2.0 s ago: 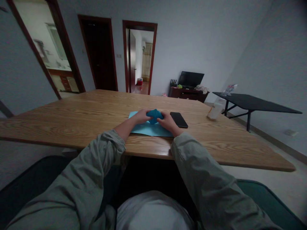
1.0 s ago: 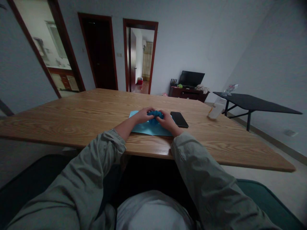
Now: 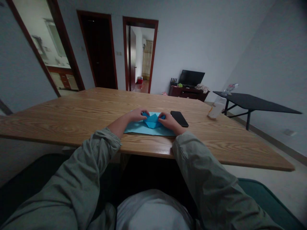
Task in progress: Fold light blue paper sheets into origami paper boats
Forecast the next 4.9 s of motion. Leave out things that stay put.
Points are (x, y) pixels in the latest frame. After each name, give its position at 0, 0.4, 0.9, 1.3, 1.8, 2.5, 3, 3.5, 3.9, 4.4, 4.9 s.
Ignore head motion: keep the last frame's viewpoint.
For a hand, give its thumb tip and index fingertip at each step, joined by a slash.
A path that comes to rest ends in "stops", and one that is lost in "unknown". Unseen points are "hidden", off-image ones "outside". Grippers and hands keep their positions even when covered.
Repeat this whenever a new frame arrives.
left hand: (146, 119)/(149, 116) (145, 118)/(148, 117) (144, 118)/(147, 116) (144, 118)/(147, 117) (144, 118)/(147, 116) (151, 121)/(156, 116) (151, 121)/(155, 120) (150, 121)/(153, 121) (150, 122)/(151, 123) (151, 117)/(153, 113) (148, 112)/(148, 108)

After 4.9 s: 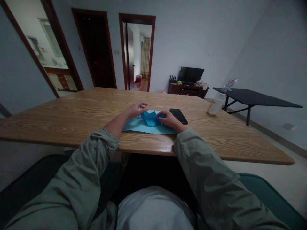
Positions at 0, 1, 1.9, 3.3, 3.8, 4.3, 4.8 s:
blue origami paper boat: (151, 118) (158, 109) (167, 102) (158, 102) (158, 103) (159, 104) (156, 107)
left hand: (148, 110)/(148, 106) (152, 103)/(152, 98) (161, 109)/(164, 101) (157, 104)/(156, 92) (158, 106)/(157, 94) (160, 106)/(160, 96) (156, 100)/(160, 104)
right hand: (158, 119)/(156, 118) (160, 112)/(159, 111) (163, 105)/(163, 107) (153, 106)/(154, 102) (156, 107)/(155, 107) (156, 108)/(154, 110) (153, 107)/(153, 112)

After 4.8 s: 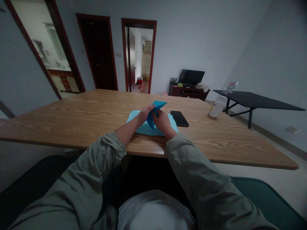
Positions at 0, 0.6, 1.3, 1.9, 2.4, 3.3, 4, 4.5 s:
blue origami paper boat: (155, 111) (154, 111) (152, 108) (150, 107) (151, 110) (154, 112) (152, 112) (151, 110)
left hand: (155, 104)/(159, 109) (153, 102)/(158, 107) (149, 101)/(155, 104) (146, 100)/(151, 105) (151, 110)/(153, 105) (152, 110)/(154, 107) (149, 104)/(157, 106) unknown
right hand: (152, 111)/(152, 115) (153, 114)/(154, 112) (147, 116)/(148, 113) (151, 113)/(151, 115) (154, 110)/(153, 113) (155, 114)/(154, 110) (155, 113)/(157, 108) (154, 111)/(155, 115)

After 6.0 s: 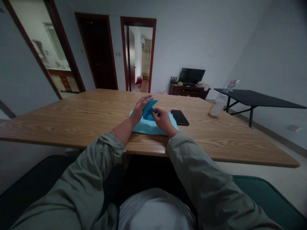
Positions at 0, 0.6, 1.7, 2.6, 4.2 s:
blue origami paper boat: (149, 110) (150, 113) (119, 108) (110, 108) (110, 108)
left hand: (148, 99)/(151, 97) (148, 108)/(149, 105) (119, 103)/(118, 101) unknown
right hand: (152, 112)/(150, 114) (154, 113)/(153, 112) (156, 114)/(155, 113) (155, 116)/(153, 115) (168, 114)/(169, 114)

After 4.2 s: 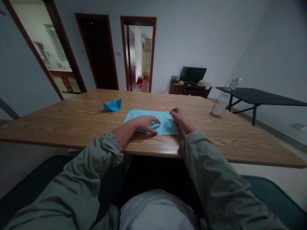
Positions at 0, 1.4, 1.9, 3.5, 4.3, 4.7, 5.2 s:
creased light blue paper sheet: (153, 121) (149, 119) (148, 119) (162, 116) (159, 112) (156, 116) (155, 115)
left hand: (157, 135)/(161, 124) (164, 136)/(165, 126) (168, 136)/(170, 124) (169, 121)/(168, 118) (150, 106)/(143, 102) (148, 109)/(145, 102) (147, 112)/(147, 110)

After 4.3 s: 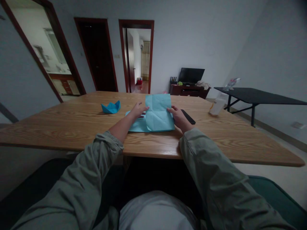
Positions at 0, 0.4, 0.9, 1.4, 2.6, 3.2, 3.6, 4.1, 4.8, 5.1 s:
creased light blue paper sheet: (159, 112) (155, 116) (154, 116) (156, 119) (150, 118) (152, 112) (154, 112) (154, 118) stops
left hand: (149, 107)/(143, 103) (148, 110)/(144, 103) (146, 113)/(147, 111) (144, 113)/(146, 114) (160, 130)/(158, 119) (144, 102)/(146, 103) (144, 105)/(144, 103) (144, 118)/(149, 112) (152, 124)/(154, 120) (153, 126)/(156, 120)
right hand: (167, 109)/(167, 107) (163, 113)/(163, 111) (164, 115)/(163, 112) (167, 113)/(165, 113) (161, 119)/(160, 118) (163, 110)/(165, 109) (165, 111)/(165, 112) (166, 120)/(162, 114) (162, 122)/(157, 119) (161, 122)/(156, 120)

